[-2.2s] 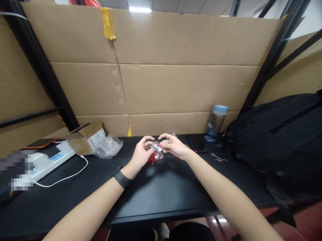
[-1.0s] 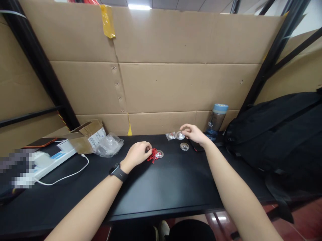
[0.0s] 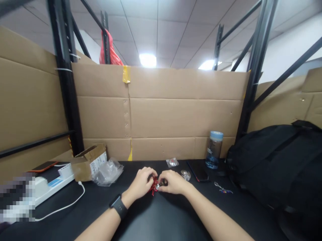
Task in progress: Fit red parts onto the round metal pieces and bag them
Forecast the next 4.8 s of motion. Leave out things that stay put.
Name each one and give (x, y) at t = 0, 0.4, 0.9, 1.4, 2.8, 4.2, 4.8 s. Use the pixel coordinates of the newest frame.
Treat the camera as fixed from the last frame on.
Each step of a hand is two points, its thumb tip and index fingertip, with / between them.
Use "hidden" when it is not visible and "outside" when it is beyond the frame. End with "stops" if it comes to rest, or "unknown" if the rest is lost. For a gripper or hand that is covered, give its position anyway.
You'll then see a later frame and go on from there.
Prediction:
round metal disc: (159, 184) (160, 182) (160, 185) (165, 168) (184, 173) (186, 176) (186, 176)
left hand: (151, 179)/(157, 179) (151, 179)/(157, 177) (153, 179)/(158, 178) (156, 173)/(159, 173) (149, 181)/(150, 183) stops
right hand: (160, 190)/(159, 185) (158, 189)/(158, 184) (161, 183)/(157, 183) (165, 169)/(163, 164) (185, 179)/(181, 171) (185, 178)/(181, 171) (179, 169)/(176, 166)

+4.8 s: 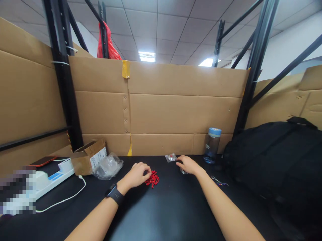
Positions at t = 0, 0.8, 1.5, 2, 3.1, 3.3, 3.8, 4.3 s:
small clear plastic bag: (171, 158) (171, 162) (179, 146) (157, 172) hidden hidden hidden hidden
round metal disc: hidden hidden (166, 169) hidden (164, 172) (166, 172) (168, 174) (158, 168)
left hand: (151, 173)/(150, 176) (152, 173)/(152, 176) (151, 172)/(152, 175) (156, 166)/(154, 157) unknown
right hand: (177, 164)/(175, 160) (174, 157)/(172, 157) (187, 142)/(185, 142) (164, 158)/(163, 157) (164, 175)/(162, 173) (168, 177)/(164, 172) (171, 181)/(164, 173) (156, 179)/(155, 165)

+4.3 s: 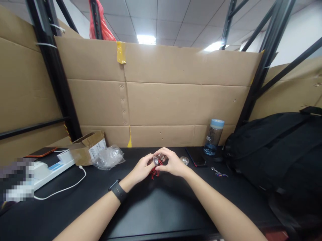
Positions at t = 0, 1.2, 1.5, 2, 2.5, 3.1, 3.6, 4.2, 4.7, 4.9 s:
round metal disc: (157, 161) (183, 160) (185, 161) (185, 161) (185, 161) (185, 161) (185, 161) hidden hidden hidden
round metal disc: (159, 157) (159, 157) (159, 157) (159, 158) (162, 157) (163, 162) (164, 164) (169, 152) (171, 149) (170, 149)
left hand: (158, 161)/(161, 160) (150, 164)/(152, 164) (150, 164)/(152, 164) (151, 165)/(154, 165) stops
right hand: (156, 170)/(154, 157) (185, 167)/(181, 157) (177, 159)/(175, 153) (164, 161)/(161, 160) (165, 163)/(160, 155) (166, 161)/(163, 161) (165, 164)/(162, 164) (170, 152)/(169, 153) (172, 147)/(171, 147) (172, 147)/(171, 147)

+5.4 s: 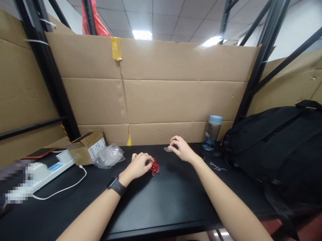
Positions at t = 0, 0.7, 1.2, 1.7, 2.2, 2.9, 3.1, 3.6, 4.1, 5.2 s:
round metal disc: (168, 149) (171, 151) (170, 153) (172, 153) (174, 157) (174, 159) (178, 162) (181, 159) (184, 156) hidden
left hand: (152, 162)/(154, 164) (152, 163)/(154, 165) (152, 164)/(154, 166) (152, 164)/(154, 166) (152, 163)/(154, 165) (152, 163)/(154, 165) (152, 163)/(154, 165) (157, 161)/(158, 159) (158, 161)/(157, 162) (154, 161)/(155, 162)
right hand: (169, 147)/(171, 149) (171, 149)/(170, 150) (171, 149)/(172, 151) (171, 151)/(174, 152) (172, 153)/(175, 153) (172, 153)/(175, 154) (172, 152)/(173, 154) (160, 160)/(160, 159) (159, 165)/(158, 163) (174, 158)/(172, 158)

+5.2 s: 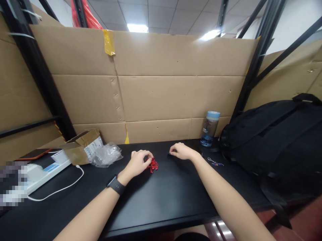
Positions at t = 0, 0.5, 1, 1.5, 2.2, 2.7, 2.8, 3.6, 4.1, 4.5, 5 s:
round metal disc: hidden (183, 147) (181, 153) stops
left hand: (151, 158)/(153, 159) (152, 161)/(152, 162) (157, 167)/(155, 170) (155, 157)/(154, 159) (143, 149)/(144, 151) (143, 150)/(145, 152) (143, 150)/(145, 152) (144, 151)/(145, 152) (143, 155)/(146, 153) (141, 159)/(147, 153) (143, 156)/(149, 155)
right hand: (172, 154)/(170, 155) (183, 142)/(180, 144) (179, 148)/(178, 150) (182, 157)/(177, 151) (181, 155)/(177, 146) (183, 155)/(178, 148) (183, 155)/(178, 148) (183, 157)/(179, 149) (181, 157)/(176, 151) stops

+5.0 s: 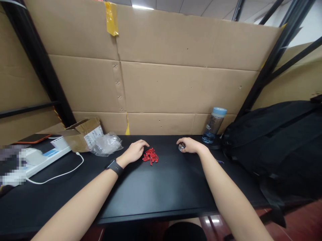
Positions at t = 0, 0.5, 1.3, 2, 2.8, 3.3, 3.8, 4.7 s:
round metal disc: (182, 147) (182, 147) (168, 147) (168, 153) (169, 155) (158, 143) (158, 145) (157, 147)
pile of small red parts: (150, 156) (156, 159) (159, 158) (161, 162) (154, 156) stops
left hand: (144, 148)/(150, 147) (159, 164)/(157, 163) (160, 160)/(160, 160) (162, 162)/(161, 163) (156, 149)/(157, 147) (154, 144)/(154, 145) (153, 144)/(154, 145) (155, 146)/(155, 147)
right hand: (183, 151)/(177, 145) (185, 152)/(180, 145) (169, 153)/(166, 146) (170, 158)/(165, 154) (172, 160)/(165, 153) (157, 150)/(157, 140) (156, 151)/(156, 141) (158, 148)/(158, 150)

